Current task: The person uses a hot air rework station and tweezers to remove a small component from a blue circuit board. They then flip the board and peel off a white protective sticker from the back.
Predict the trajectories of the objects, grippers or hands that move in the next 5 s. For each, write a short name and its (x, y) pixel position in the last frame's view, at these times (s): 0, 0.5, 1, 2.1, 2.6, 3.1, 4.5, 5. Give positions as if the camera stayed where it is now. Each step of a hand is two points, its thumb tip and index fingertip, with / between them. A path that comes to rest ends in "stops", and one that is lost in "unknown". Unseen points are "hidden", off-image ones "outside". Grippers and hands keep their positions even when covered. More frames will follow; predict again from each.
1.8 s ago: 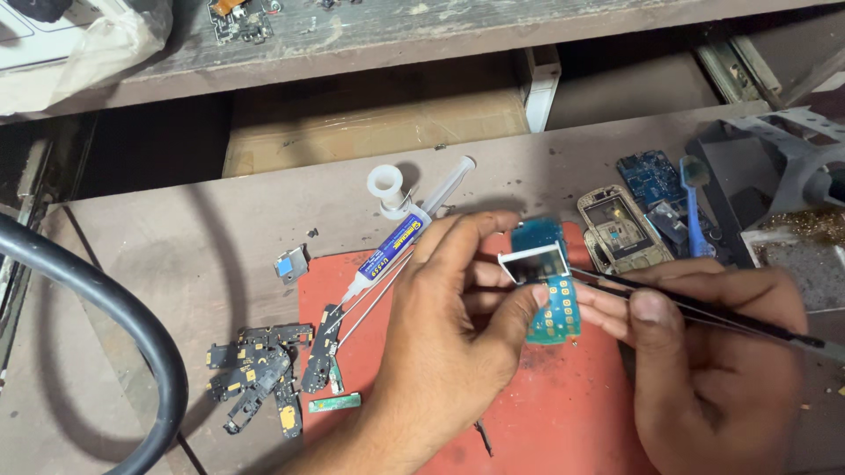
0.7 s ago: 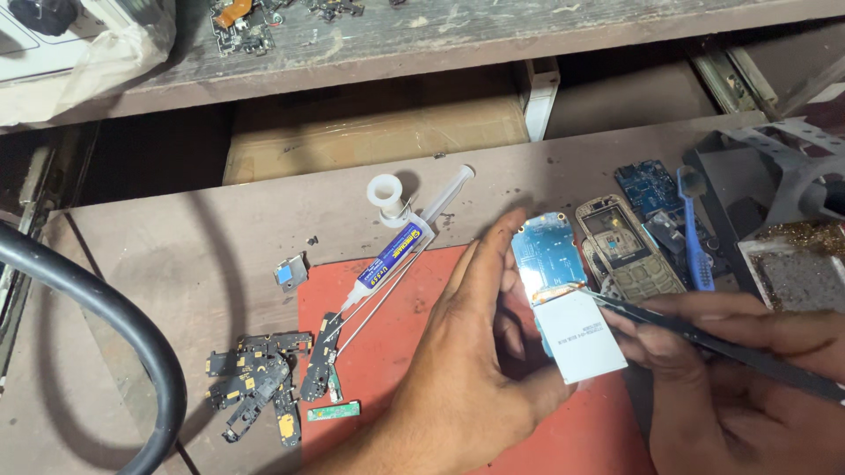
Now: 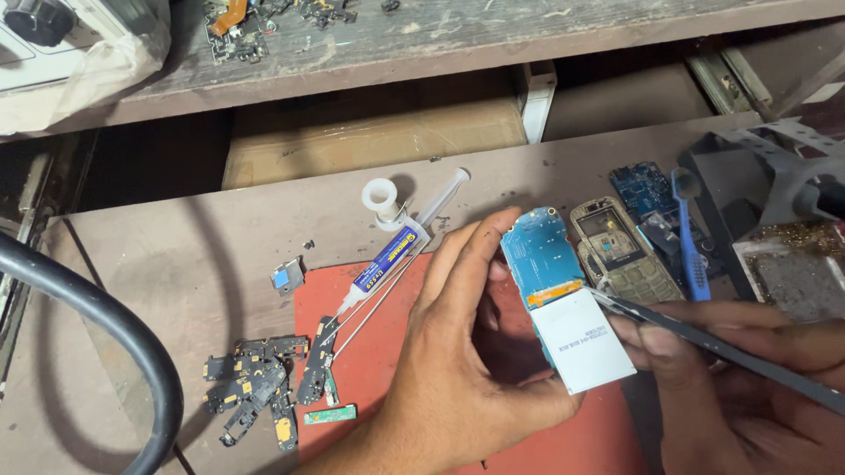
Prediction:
blue circuit board with white-backed display: (556, 294) (560, 289) (570, 306) (568, 308) (568, 314) stops
black tweezers: (723, 348) (726, 357) (736, 324) (722, 312) (719, 309) (716, 312) (719, 311) (715, 319)
left hand: (571, 371)/(510, 212) (581, 374)/(514, 212) (571, 395)/(532, 219) (563, 396)/(527, 227) (563, 401)/(532, 228) stops
right hand: (656, 317)/(660, 308) (654, 324)/(650, 305) (686, 314)/(712, 307) (692, 311)/(705, 291) (696, 311)/(732, 280) (694, 312)/(723, 282) (712, 301)/(729, 267) (695, 315)/(724, 284)

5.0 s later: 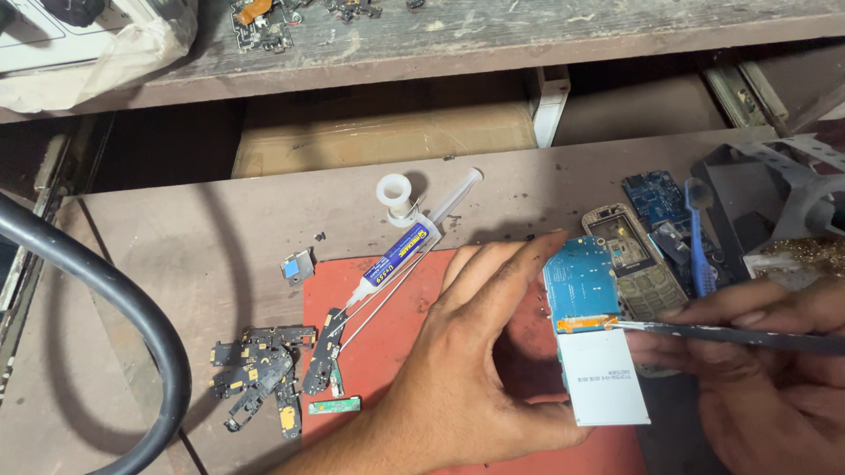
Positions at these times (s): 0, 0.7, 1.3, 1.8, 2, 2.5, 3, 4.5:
blue circuit board with white-backed display: (588, 325) (587, 326) (589, 333) (588, 336) (590, 339) (595, 343) (600, 340) (543, 285)
black tweezers: (734, 335) (730, 338) (720, 347) (716, 349) (719, 352) (722, 355) (731, 349) (795, 320)
left hand: (578, 409)/(559, 236) (581, 412)/(558, 238) (584, 418)/(561, 253) (583, 425)/(562, 256) (588, 423)/(565, 256) (599, 449)/(573, 265) (585, 439)/(580, 251) (479, 367)/(547, 222)
right hand: (714, 331)/(746, 301) (697, 332)/(737, 314) (686, 342)/(720, 329) (672, 345)/(709, 335) (673, 346)/(702, 334) (660, 349)/(688, 347) (699, 354)/(722, 349) (780, 323)/(804, 324)

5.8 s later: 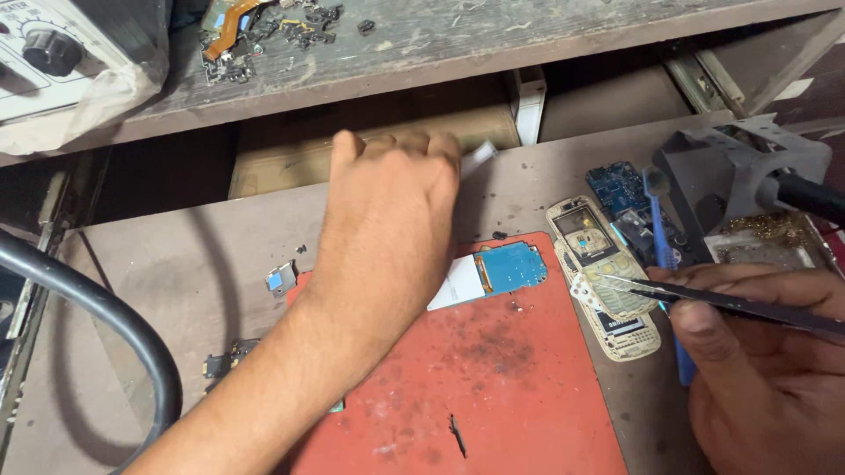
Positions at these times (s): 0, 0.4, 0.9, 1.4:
flux syringe with blue label: (467, 164) (388, 143) (398, 167) (453, 167)
left hand: (418, 204)/(434, 169) (401, 169)/(371, 41) (418, 192)/(385, 59) (476, 194)/(397, 28)
right hand: (689, 308)/(732, 291) (684, 311)/(724, 291) (689, 305)/(733, 269) (681, 312)/(722, 280)

